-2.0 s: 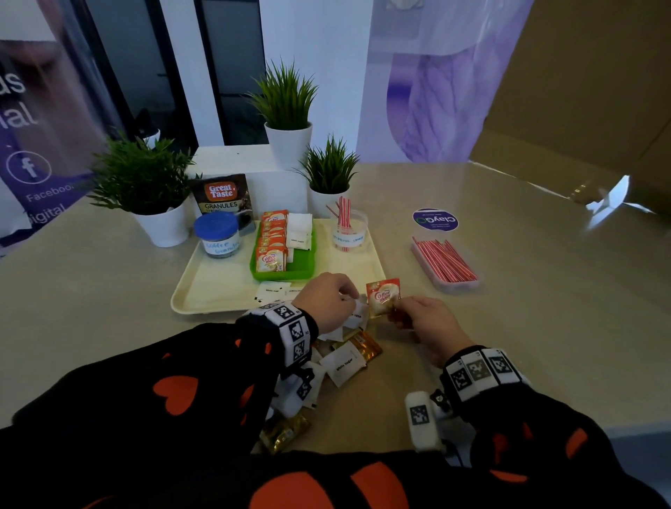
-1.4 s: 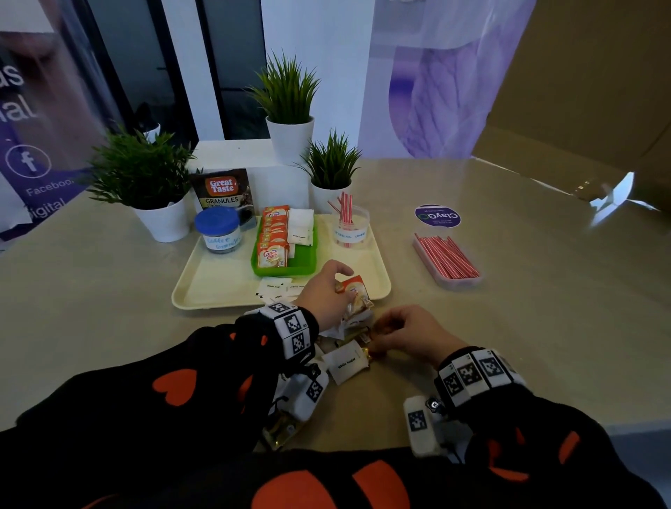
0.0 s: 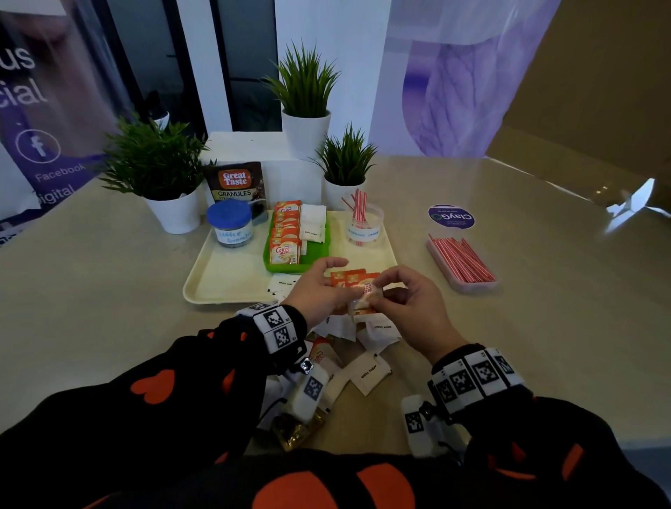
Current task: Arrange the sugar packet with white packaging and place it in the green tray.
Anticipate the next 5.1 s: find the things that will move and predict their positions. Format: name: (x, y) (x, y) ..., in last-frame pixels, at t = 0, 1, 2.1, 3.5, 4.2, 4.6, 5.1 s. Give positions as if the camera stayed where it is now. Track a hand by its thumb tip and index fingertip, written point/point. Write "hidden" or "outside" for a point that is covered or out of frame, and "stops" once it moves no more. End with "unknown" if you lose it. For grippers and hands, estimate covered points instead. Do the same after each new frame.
orange creamer packet: (344, 280) (285, 250) (290, 254) hidden hidden hidden hidden
orange and gold creamer packet: (365, 293) (321, 210) (293, 244) (294, 252) (287, 250) stops
left hand: (363, 291)/(350, 267) (289, 248)/(285, 231) (291, 258)/(285, 224) (295, 262)/(283, 227) (298, 258)/(270, 226) (282, 263)/(268, 214) (296, 250)/(274, 241)
right hand: (370, 300)/(375, 288) (328, 218)/(330, 209) (294, 236)/(295, 232) (295, 231)/(291, 231) (290, 248)/(298, 243) (290, 250)/(298, 231) (287, 247)/(289, 241)

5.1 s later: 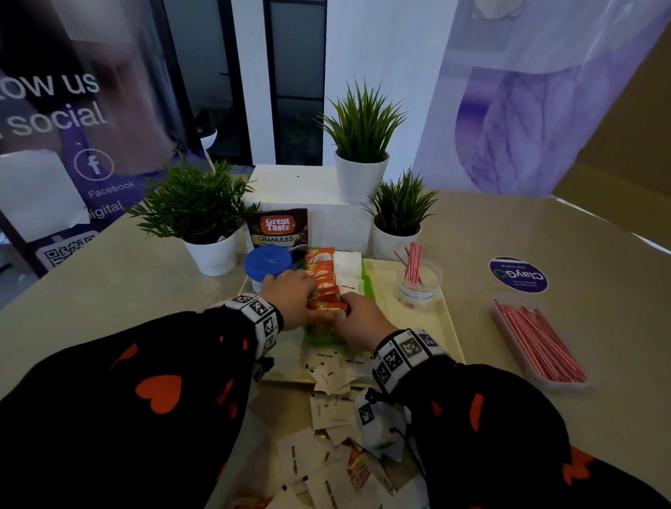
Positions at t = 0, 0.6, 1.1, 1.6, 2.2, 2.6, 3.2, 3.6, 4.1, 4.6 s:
orange and gold creamer packet: (327, 307) (330, 305) hidden hidden (323, 325) (323, 325) (323, 325) (323, 325) hidden hidden
orange creamer packet: (360, 469) (360, 469) (360, 469) (360, 469) (360, 469) (360, 469) (377, 454) (388, 444) (335, 317) (321, 320)
left hand: (341, 316)/(315, 298) (336, 314)/(320, 268) (331, 308)/(326, 267) (322, 307)/(329, 273) (319, 394)/(312, 365) outside/(283, 481) outside/(279, 470) (311, 462)/(300, 436) (304, 454)/(305, 403) outside/(261, 482)
right hand: (330, 310)/(332, 300) (326, 318)/(331, 295) (330, 327)/(328, 302) (312, 322)/(328, 298) (338, 367)/(339, 357) (356, 498)/(384, 467) (371, 471)/(375, 455) (398, 416)/(391, 418) (350, 315)/(353, 313) (332, 320)/(339, 307)

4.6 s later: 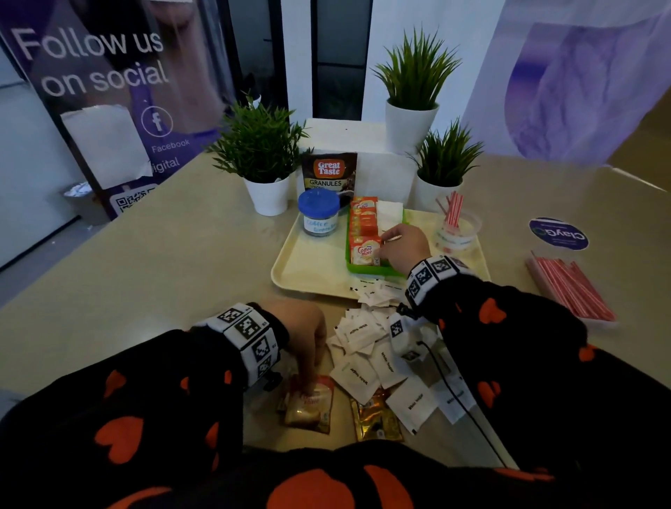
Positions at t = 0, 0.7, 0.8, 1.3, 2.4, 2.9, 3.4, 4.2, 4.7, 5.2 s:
orange creamer packet: (309, 404) (327, 354) (331, 339) (365, 271) hidden hidden hidden hidden hidden hidden
orange creamer packet: (287, 398) (311, 355) (314, 341) (329, 283) (359, 245) (370, 250) stops
left hand: (311, 385)/(315, 363) (333, 338)/(326, 328) (335, 324)/(331, 313) (339, 273)/(334, 271) (355, 248)/(355, 242) (354, 260)/(352, 261) (360, 261)/(358, 259) (379, 349)/(382, 314) (365, 333)/(364, 303) (365, 323)/(368, 309)
right hand: (374, 253)/(382, 242) (345, 331)/(343, 305) (348, 335)/(345, 310) (374, 270)/(375, 262) (365, 251)/(369, 243) (376, 258)/(382, 245) (370, 253)/(387, 240) (399, 339)/(394, 315) (384, 346)/(401, 312) (397, 330)/(392, 315)

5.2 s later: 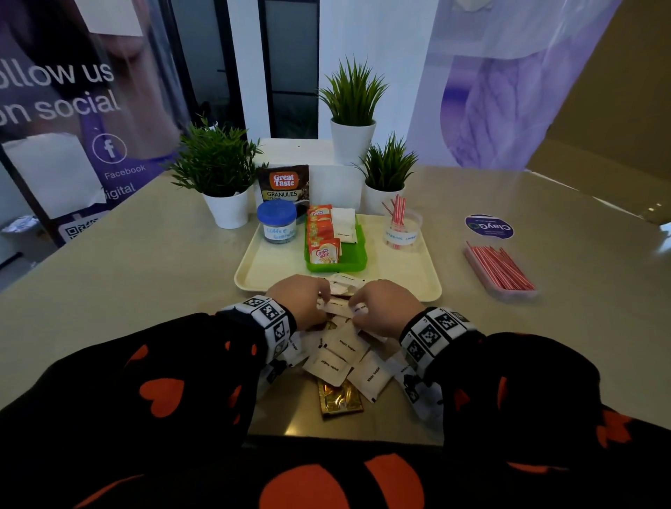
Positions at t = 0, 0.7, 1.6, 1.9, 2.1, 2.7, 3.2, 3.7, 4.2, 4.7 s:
orange and gold creamer packet: hidden hidden (338, 309) (336, 307) (331, 309) (339, 280) (333, 286) (332, 298) (311, 293) (313, 294)
orange and gold creamer packet: hidden hidden (355, 324) (355, 318) (350, 310) (365, 276) (360, 274) (337, 291) (320, 293) (321, 294)
orange and gold creamer packet: hidden hidden hidden hidden hidden (341, 323) (341, 323) (341, 323) (346, 308) (348, 294)
left hand: (326, 313)/(328, 301) (327, 323)/(333, 306) (321, 312)/(326, 309) (323, 308)/(325, 307) (323, 299)/(322, 298) (341, 289)/(332, 265) (328, 283)/(330, 275) (334, 303)/(333, 295) (323, 306)/(315, 292) (326, 310)/(320, 293)
right hand: (354, 316)/(350, 305) (345, 324)/(338, 312) (351, 334)/(362, 314) (356, 332)/(364, 319) (362, 323)/(368, 310) (371, 277)/(377, 260) (370, 287)/(365, 280) (368, 315)/(366, 302) (336, 319)/(345, 318) (353, 303)/(361, 307)

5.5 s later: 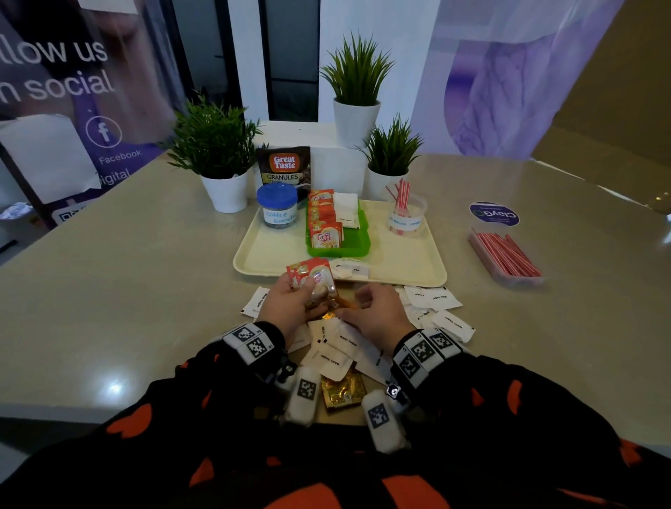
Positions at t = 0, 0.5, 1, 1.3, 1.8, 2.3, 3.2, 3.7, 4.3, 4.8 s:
orange and gold creamer packet: (299, 276) (299, 274) (306, 270) (300, 234) (292, 217) (294, 236) (323, 233) stops
orange and gold creamer packet: (309, 277) (307, 276) (313, 272) (306, 236) (294, 219) (294, 236) (323, 233) hidden hidden hidden
orange and gold creamer packet: (318, 279) (313, 277) (318, 271) (313, 235) (296, 210) (293, 226) (322, 223) hidden hidden hidden
orange and gold creamer packet: (337, 309) (349, 272) (345, 271) (324, 243) (333, 204) (325, 213) hidden hidden hidden hidden
orange creamer packet: hidden hidden hidden (347, 299) (347, 299) (347, 299) (347, 299) (347, 299) (346, 302) (332, 270)
gold-backed creamer packet: (343, 389) (343, 389) (343, 389) (343, 389) (343, 389) (343, 389) (343, 389) (343, 389) (343, 389) (349, 369)
white sugar packet: (329, 361) (329, 361) (329, 361) (329, 361) (329, 361) (329, 361) (329, 361) (329, 361) (332, 367) (344, 347)
left hand: (312, 281)/(315, 272) (302, 274)/(308, 268) (318, 271)/(319, 265) (320, 250)/(312, 234) (298, 217)/(298, 212) (294, 235)/(296, 232) (318, 240)/(313, 225) (348, 284)/(333, 279) (344, 296)/(343, 284) (328, 260)/(324, 264)
right hand: (332, 311)/(349, 298) (359, 278)/(364, 274) (351, 282)/(353, 276) (350, 312)/(351, 298) (342, 221)/(345, 218) (336, 238)/(336, 229) (327, 244)/(330, 238) (352, 287)/(352, 280) (364, 399)/(316, 372) (365, 367)/(321, 348)

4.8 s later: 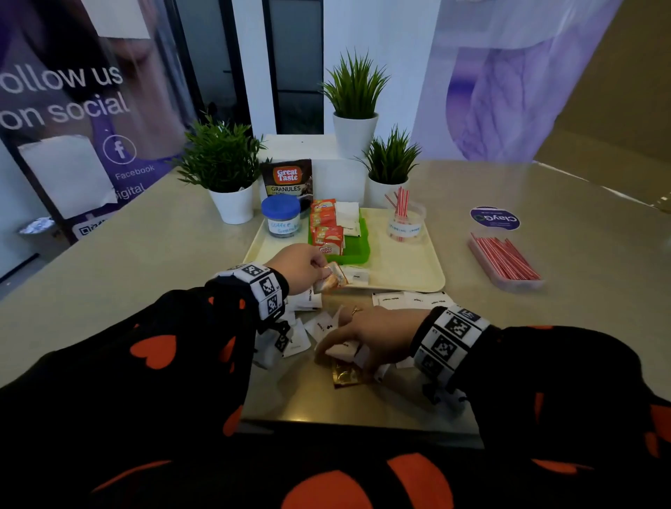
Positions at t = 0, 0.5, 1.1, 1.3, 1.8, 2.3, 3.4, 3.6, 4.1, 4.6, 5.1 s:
orange creamer packet: (330, 278) (319, 278) (315, 274) (319, 278) (331, 269) (323, 266) (309, 233) (317, 231) (329, 236) (333, 231) (330, 228)
gold-backed creamer packet: (348, 373) (348, 348) (348, 319) (346, 263) (344, 247) (340, 242) (331, 241) (334, 235) hidden hidden hidden
left hand: (328, 268)/(324, 272) (319, 267)/(316, 258) (308, 260)/(316, 258) (319, 259)/(329, 265) (338, 254)/(336, 255) (331, 256)/(328, 253) (304, 240)/(304, 226) (317, 245)/(312, 225) (328, 246)/(338, 233) (332, 252)/(321, 211) (340, 248)/(321, 208)
right hand: (363, 370)/(321, 353) (357, 359)/(346, 354) (344, 301)/(347, 300) (355, 251)/(360, 250) (357, 258)/(366, 241) (337, 249)/(341, 247) (326, 243)/(318, 230) (322, 250)/(325, 228) (337, 251)/(342, 229) (331, 212)/(327, 216) (337, 188)/(323, 209)

